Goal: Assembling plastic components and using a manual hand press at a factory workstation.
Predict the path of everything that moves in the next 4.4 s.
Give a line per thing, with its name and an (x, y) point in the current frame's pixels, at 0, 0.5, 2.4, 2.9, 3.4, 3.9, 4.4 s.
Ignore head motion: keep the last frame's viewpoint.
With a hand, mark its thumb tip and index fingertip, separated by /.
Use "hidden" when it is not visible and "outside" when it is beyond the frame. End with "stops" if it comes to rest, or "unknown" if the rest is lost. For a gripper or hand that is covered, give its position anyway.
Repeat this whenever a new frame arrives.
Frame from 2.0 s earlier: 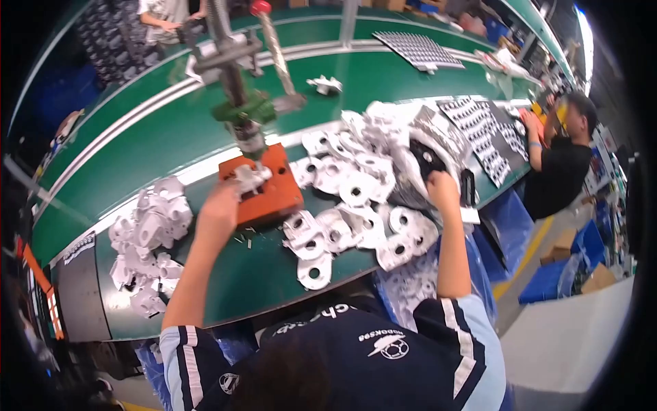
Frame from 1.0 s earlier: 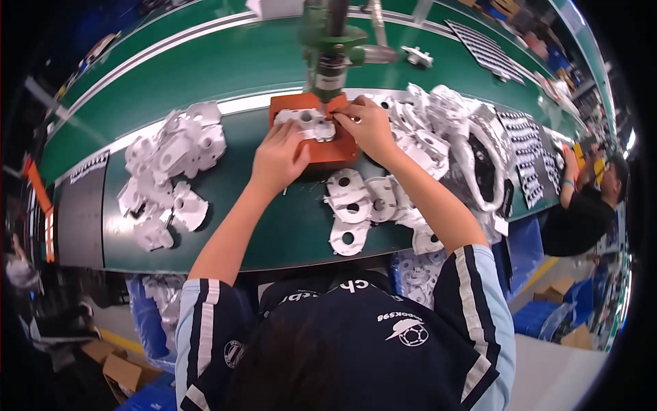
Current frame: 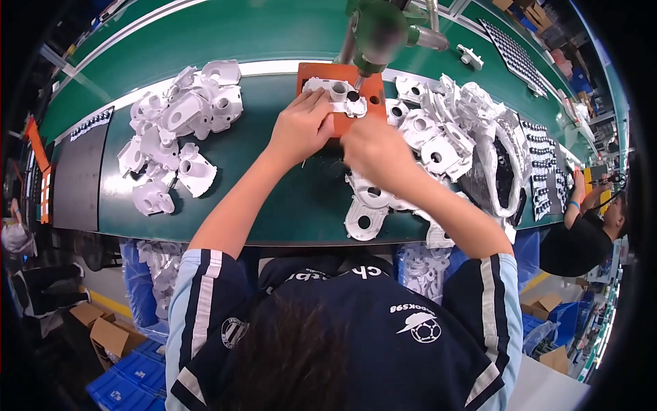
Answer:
hand press lever with red knob: (433, 14) (433, 14) (459, 18) (461, 110) (462, 30) hidden hidden
white plastic housing assembly: (337, 97) (339, 97) (355, 95) (341, 97) (354, 93) (327, 63) (293, 30)
small black gear: (353, 97) (353, 97) (353, 97) (353, 97) (384, 100) hidden hidden
left hand: (327, 114)/(326, 105) (325, 113)/(326, 104) (326, 115)/(326, 102) (327, 116)/(326, 102) (341, 98)/(344, 66) (283, 45)/(284, 35) (221, 88)/(208, 66)
right hand: (353, 150)/(354, 147) (339, 167)/(339, 164) outside (424, 230)/(455, 217) outside (456, 174)/(444, 152) (462, 151)/(461, 138)

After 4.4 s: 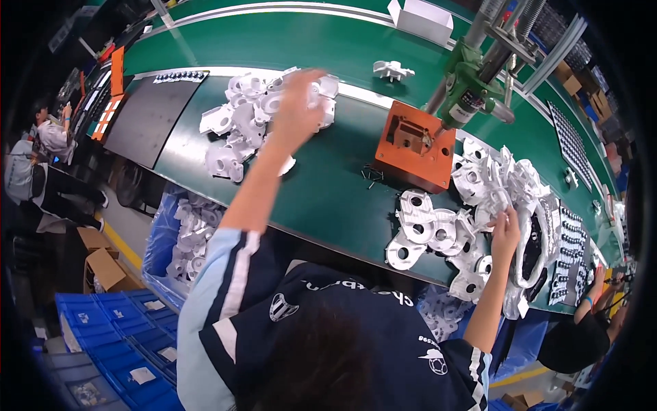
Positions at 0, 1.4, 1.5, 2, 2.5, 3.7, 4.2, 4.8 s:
white plastic housing assembly: hidden (407, 193) (419, 203) (410, 138) stops
left hand: (322, 97)/(317, 74) (384, 191)/(387, 178) (394, 200)/(399, 188) (390, 147)/(397, 138) (405, 145)/(410, 138) (407, 155)/(407, 146) stops
right hand: (500, 215)/(502, 203) (429, 210)/(423, 206) (439, 217)/(433, 215) (524, 247)/(527, 244) (520, 245)/(521, 242) (425, 152)/(428, 142) (434, 160)/(429, 144) (430, 147)/(430, 140)

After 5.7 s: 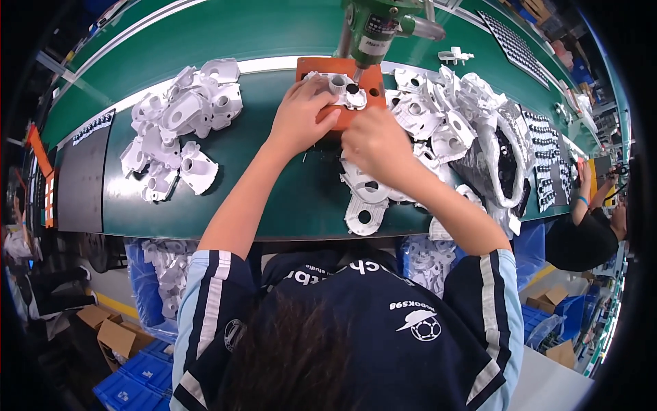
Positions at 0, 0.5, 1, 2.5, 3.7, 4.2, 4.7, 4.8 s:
hand press lever with red knob: (429, 10) (429, 10) (429, 10) (429, 10) (429, 10) (436, 2) (444, 77) (456, 91)
white plastic housing assembly: (338, 88) (342, 91) (339, 91) (337, 89) (335, 88) (342, 88) (323, 89) (342, 85)
right hand: (351, 142)/(352, 137) (341, 164)/(341, 163) (340, 165)/(338, 160) (321, 160)/(319, 157) (363, 101)/(358, 86) outside (422, 177)/(437, 174) (432, 211)/(452, 210)

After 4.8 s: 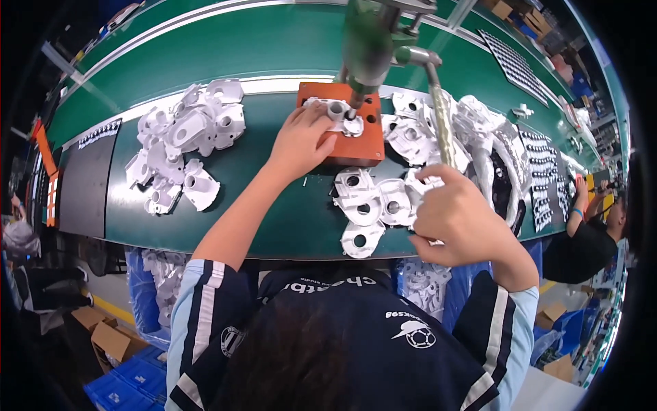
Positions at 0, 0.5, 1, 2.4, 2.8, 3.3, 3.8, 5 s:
hand press lever with red knob: (442, 121) (492, 48) (424, 32) stops
white plastic housing assembly: (336, 115) (342, 114) (273, 84) (446, 65) stops
white plastic housing assembly: hidden hidden hidden (314, 201) (329, 193) (337, 112) stops
left hand: (330, 136)/(328, 120) (335, 118)/(337, 95) (279, 91)/(271, 72) (293, 209)/(292, 197) (315, 207)/(311, 193) (318, 125)/(319, 119) (331, 133)/(322, 124) (322, 130)/(323, 122)
right hand: (419, 235)/(438, 234) (544, 12)/outside (444, 106)/(449, 90) (338, 199)/(327, 176) (352, 204)/(350, 189) (489, 185)/(491, 184) (502, 181)/(502, 176) (330, 204)/(330, 199)

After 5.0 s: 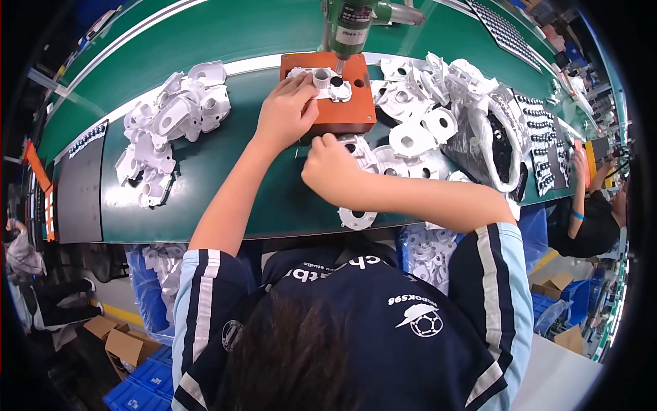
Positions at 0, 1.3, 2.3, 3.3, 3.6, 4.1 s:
right hand: (326, 176)/(325, 171) (375, 64)/(373, 59) (374, 62)/(376, 56) (360, 70)/(358, 68) (345, 77)/(344, 75) (342, 79)/(342, 65)

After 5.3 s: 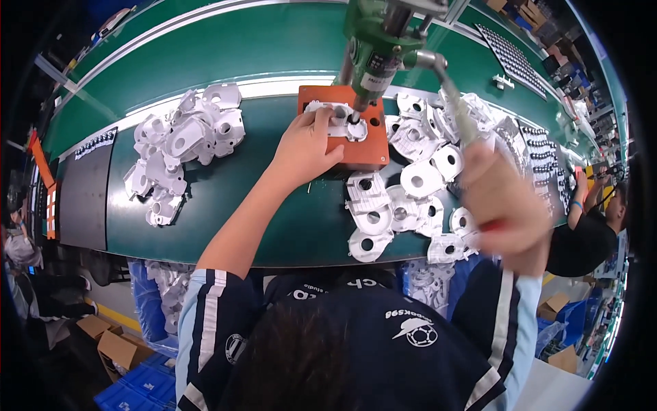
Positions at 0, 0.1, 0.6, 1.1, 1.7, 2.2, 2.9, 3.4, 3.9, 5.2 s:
hand press lever with red knob: (460, 113) (460, 131) (439, 22) (440, 16) stops
white plastic housing assembly: (339, 120) (347, 119) (328, 105) (300, 52) hidden hidden hidden hidden hidden (441, 70)
white plastic housing base: hidden hidden hidden hidden hidden (310, 178) (351, 172) (339, 113) stops
white plastic cover plate: hidden hidden hidden (441, 123) (451, 104) (393, 173) (365, 184) (344, 115) (352, 124) (353, 124)
left hand: (343, 145)/(335, 108) (339, 138)/(333, 105) (331, 111)/(336, 85) (298, 59)/(286, 37) (178, 138)/(170, 123) (281, 186)/(279, 154) (339, 191)/(333, 178) (325, 127)/(327, 120) (332, 132)/(331, 127) (339, 142)/(338, 127)
right hand: (509, 186)/(520, 187) (452, 237)/(464, 231) outside/(422, 0) (442, 136)/(441, 108) (443, 117)/(460, 87) (379, 194)/(403, 138) (408, 200)/(429, 154) (488, 188)/(494, 179) (495, 194)/(496, 187) (360, 118)/(364, 113)

